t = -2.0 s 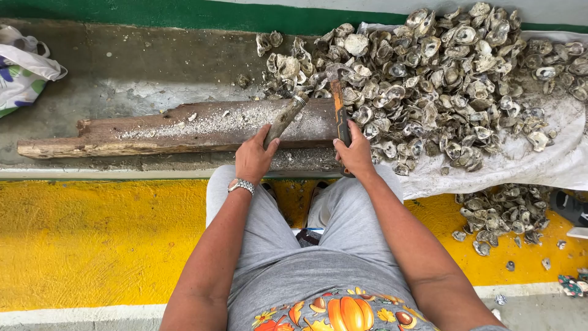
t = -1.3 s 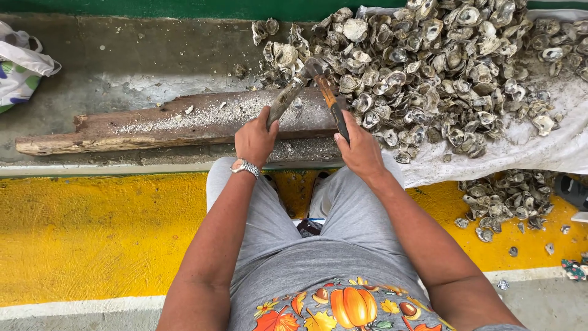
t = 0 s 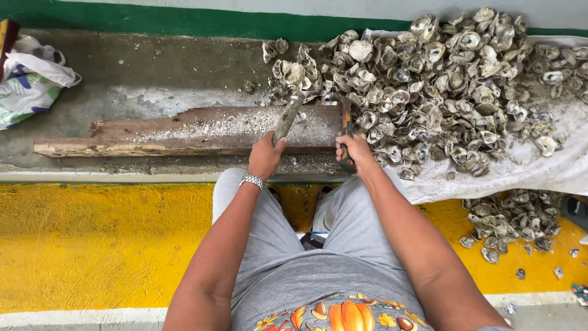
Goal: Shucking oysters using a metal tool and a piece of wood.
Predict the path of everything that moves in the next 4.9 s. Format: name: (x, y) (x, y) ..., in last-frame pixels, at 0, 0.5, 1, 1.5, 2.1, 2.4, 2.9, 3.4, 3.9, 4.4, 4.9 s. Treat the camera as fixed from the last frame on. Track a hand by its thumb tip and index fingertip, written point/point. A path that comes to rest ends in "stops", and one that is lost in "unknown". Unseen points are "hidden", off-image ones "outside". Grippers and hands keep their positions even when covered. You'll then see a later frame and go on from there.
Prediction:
claw hammer with orange and black handle: (346, 127) (339, 112) (339, 112) (339, 112) (339, 112) (339, 112) (339, 112) (339, 112) (339, 112) (339, 112) (344, 120)
wooden stick with wire-bound metal spike: (286, 122) (303, 136) (315, 148) (287, 127) (280, 124) (279, 122) (280, 124) (289, 127) (293, 134) (296, 137) (300, 137)
pale oyster shell: hidden (320, 136) (373, 133) (431, 131) hidden hidden hidden hidden hidden hidden hidden
whitish oyster shell: hidden hidden hidden hidden hidden (419, 84) (396, 90) (313, 121) (313, 128) stops
left hand: (285, 139)/(274, 133) (295, 160)/(286, 143) (304, 170)/(297, 150) (286, 153)/(276, 139) (281, 150)/(270, 137) (281, 149)/(269, 137) (282, 149)/(271, 137) (286, 150)/(275, 140) (287, 157)/(277, 145) (288, 159)/(277, 149) (293, 155)/(282, 153)
right hand: (337, 135)/(337, 134) (328, 125)/(326, 136) (339, 143)/(338, 149) (430, 141)/(426, 142) (427, 105)/(426, 105) (413, 85)/(412, 87) (405, 103)/(405, 90) (321, 123)/(319, 116) (317, 122)/(317, 118) (320, 119)/(328, 114) (346, 141)/(348, 130)

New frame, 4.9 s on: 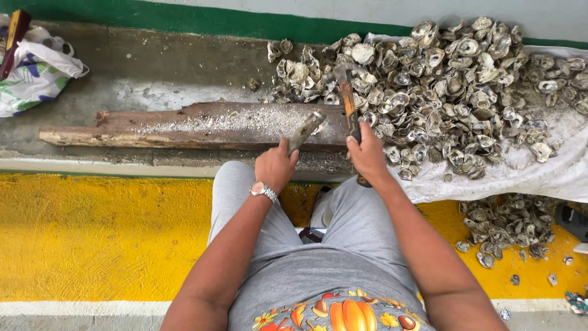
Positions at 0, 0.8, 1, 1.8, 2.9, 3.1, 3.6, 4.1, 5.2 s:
claw hammer with orange and black handle: (351, 112) (352, 122) (349, 118) (350, 127) (350, 127) (350, 127) (350, 127) (350, 120) (367, 93)
wooden stick with wire-bound metal spike: (303, 132) (301, 133) (297, 131) (295, 123) (276, 110) (277, 110) (285, 109) (293, 116) (303, 118)
whitish oyster shell: (320, 127) (320, 127) (320, 127) (376, 127) hidden hidden hidden hidden hidden
small white oyster shell: hidden hidden hidden hidden (378, 91) (378, 92) (330, 118) (315, 123) (315, 123)
left hand: (296, 151)/(285, 148) (292, 153)/(283, 141) (292, 151)/(282, 142) (290, 146)/(282, 134) (277, 135)/(272, 126) (278, 135)/(272, 126) (283, 134)/(276, 125) (289, 138)/(277, 129) (296, 135)/(287, 127)
right hand: (350, 138)/(352, 127) (344, 129)/(345, 131) (340, 129)/(349, 126) (386, 131)/(386, 127) (382, 102)/(381, 87) (378, 106)/(378, 88) (331, 111)/(325, 106) (347, 137)/(361, 130) (365, 131)/(378, 93)

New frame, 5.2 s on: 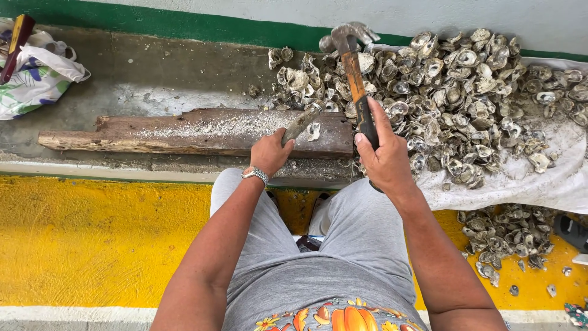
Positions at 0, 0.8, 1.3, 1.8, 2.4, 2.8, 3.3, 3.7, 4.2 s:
claw hammer with orange and black handle: (360, 99) (354, 120) (351, 127) stops
wooden stick with wire-bound metal spike: (300, 125) (302, 127) (306, 122) (293, 130) (295, 132) (260, 119) (260, 120) (261, 118) (266, 117)
small white oyster shell: (313, 131) (313, 131) (313, 131) (313, 131) (326, 138) (493, 198) hidden hidden hidden
gray oyster shell: hidden hidden hidden hidden hidden hidden hidden (400, 86) (334, 113)
left hand: (293, 141)/(284, 134) (299, 139)/(290, 134) (299, 138)/(290, 134) (293, 150)/(286, 144) (286, 156)/(277, 140) (266, 146)/(253, 134) (264, 148)/(253, 134) (265, 145)/(253, 131) (267, 144)/(258, 132)
right hand: (360, 136)/(372, 100) (353, 147)/(363, 120) (351, 148)/(355, 127) (343, 137)/(354, 124) (331, 139)/(329, 143) (492, 201)/(488, 201) (424, 120)/(424, 117) (395, 92)/(400, 91) (347, 117)/(343, 114)

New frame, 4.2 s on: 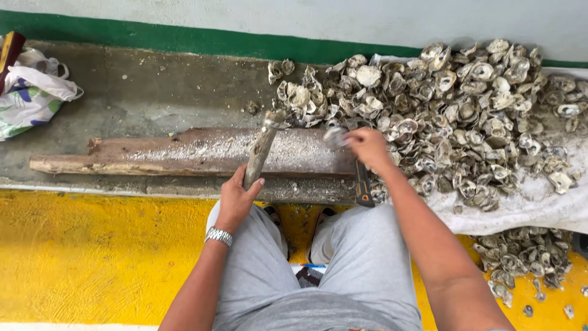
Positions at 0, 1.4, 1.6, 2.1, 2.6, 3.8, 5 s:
claw hammer with orange and black handle: (361, 173) (340, 183) (369, 171) (349, 160) (346, 161) (322, 180) (348, 182)
wooden stick with wire-bound metal spike: (261, 150) (303, 163) (302, 163) (295, 158) (287, 170) (285, 161) (294, 169)
gray oyster shell: (335, 138) hidden (319, 170) (319, 170) (319, 170) hidden (317, 159)
left hand: (262, 180)/(252, 165) (291, 191)/(281, 180) (292, 190)/(281, 180) (289, 187)/(278, 176) (283, 194)/(289, 188) (281, 191)/(269, 176) (290, 199)/(284, 180)
right hand: (349, 143)/(345, 139) (349, 209)/(356, 195) (363, 200)/(372, 184) (342, 181)/(348, 177) (339, 166)/(340, 168) (327, 197)/(334, 180) (318, 156)/(316, 169)

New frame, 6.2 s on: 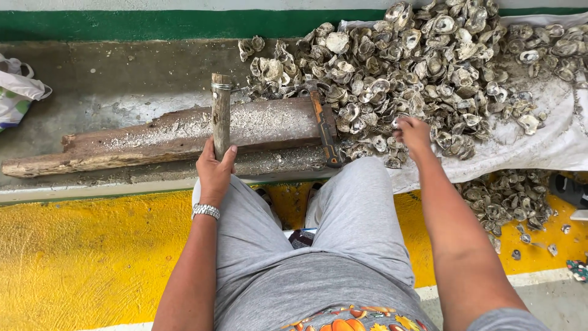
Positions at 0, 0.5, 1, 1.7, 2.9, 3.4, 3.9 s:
claw hammer with orange and black handle: (323, 127) (323, 127) (323, 127) (323, 127) (318, 123) (306, 121) (308, 119)
wooden stick with wire-bound metal spike: (221, 115) (220, 115) (224, 116) (228, 117) (259, 129) stops
round gray oyster shell: hidden (380, 88) (380, 88) (379, 93) (280, 122) stops
left hand: (234, 147)/(227, 137) (235, 147)/(227, 138) (236, 148)/(226, 137) (238, 148)/(226, 135) (255, 155)/(245, 144) stops
right hand: (399, 122)/(397, 119) (388, 119)/(398, 104) (384, 119)/(393, 100) (384, 100)/(387, 96) (319, 130)/(322, 131) (327, 129)/(345, 103) (315, 143)/(321, 121)

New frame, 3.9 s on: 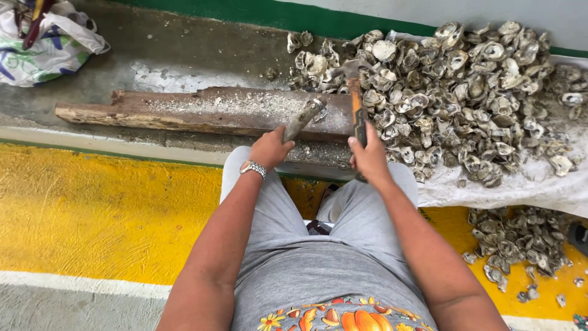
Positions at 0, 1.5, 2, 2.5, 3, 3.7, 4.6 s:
wooden stick with wire-bound metal spike: (302, 120) (286, 105) (287, 106) (289, 107) (290, 108) (288, 107) (297, 112)
cream oyster shell: hidden hidden (422, 122) (419, 84) hidden hidden hidden
gray and white oyster shell: hidden hidden hidden hidden (435, 130) (417, 115) (316, 111)
left hand: (293, 144)/(284, 128) (286, 134)/(279, 119) (286, 135)/(278, 120) (287, 135)/(279, 122) (287, 137)/(279, 125) stops
right hand: (351, 140)/(360, 121) (491, 203)/(487, 204) (428, 127)/(429, 113) (439, 84)/(441, 78) (427, 138)/(430, 134) (433, 119)/(433, 112) (328, 112)/(323, 116)

